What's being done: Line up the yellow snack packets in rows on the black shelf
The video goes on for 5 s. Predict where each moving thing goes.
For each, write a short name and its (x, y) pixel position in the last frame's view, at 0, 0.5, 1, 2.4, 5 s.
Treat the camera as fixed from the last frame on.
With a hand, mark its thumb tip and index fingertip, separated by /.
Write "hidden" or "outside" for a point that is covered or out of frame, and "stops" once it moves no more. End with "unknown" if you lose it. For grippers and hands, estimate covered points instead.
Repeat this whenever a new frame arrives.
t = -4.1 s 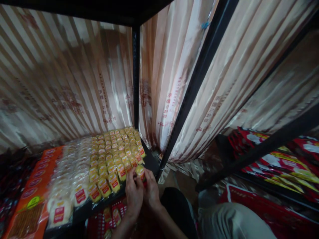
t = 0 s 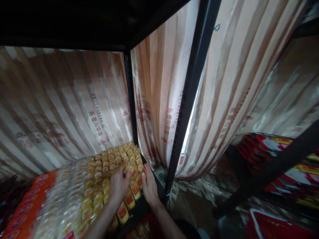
yellow snack packet: (130, 171) (138, 146) (141, 147) (142, 153) (140, 153)
left hand: (129, 170)/(128, 166) (138, 145)/(138, 141) (141, 145)/(141, 144) (142, 151)/(143, 153) unknown
right hand: (143, 174)/(145, 165) (139, 163)/(141, 156) (137, 162)/(139, 154) (137, 162)/(139, 153) unknown

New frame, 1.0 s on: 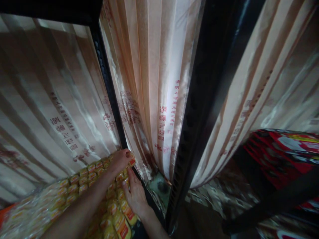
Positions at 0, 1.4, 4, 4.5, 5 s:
yellow snack packet: (130, 159) (132, 166) (130, 165) stops
left hand: (129, 156)/(130, 154) (132, 163)/(133, 166) unknown

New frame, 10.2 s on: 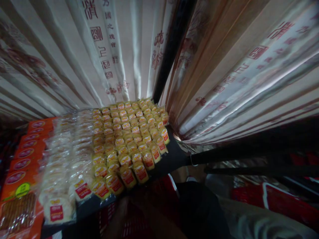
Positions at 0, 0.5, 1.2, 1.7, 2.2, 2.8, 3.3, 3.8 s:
yellow snack packet: hidden hidden (158, 190) (175, 147) (176, 121) (169, 120) (167, 121) (169, 124)

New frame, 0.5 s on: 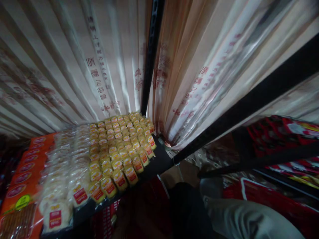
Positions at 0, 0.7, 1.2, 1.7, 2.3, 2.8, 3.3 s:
yellow snack packet: hidden (148, 191) (156, 149) (158, 129) (154, 128) (153, 129) (155, 132)

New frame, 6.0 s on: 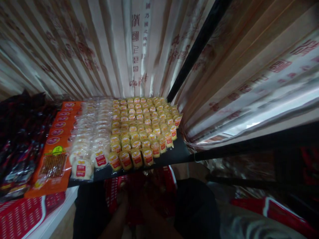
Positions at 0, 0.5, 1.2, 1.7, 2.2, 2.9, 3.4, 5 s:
yellow snack packet: hidden hidden (157, 185) (177, 151) (189, 125) (185, 122) (182, 122) (182, 129)

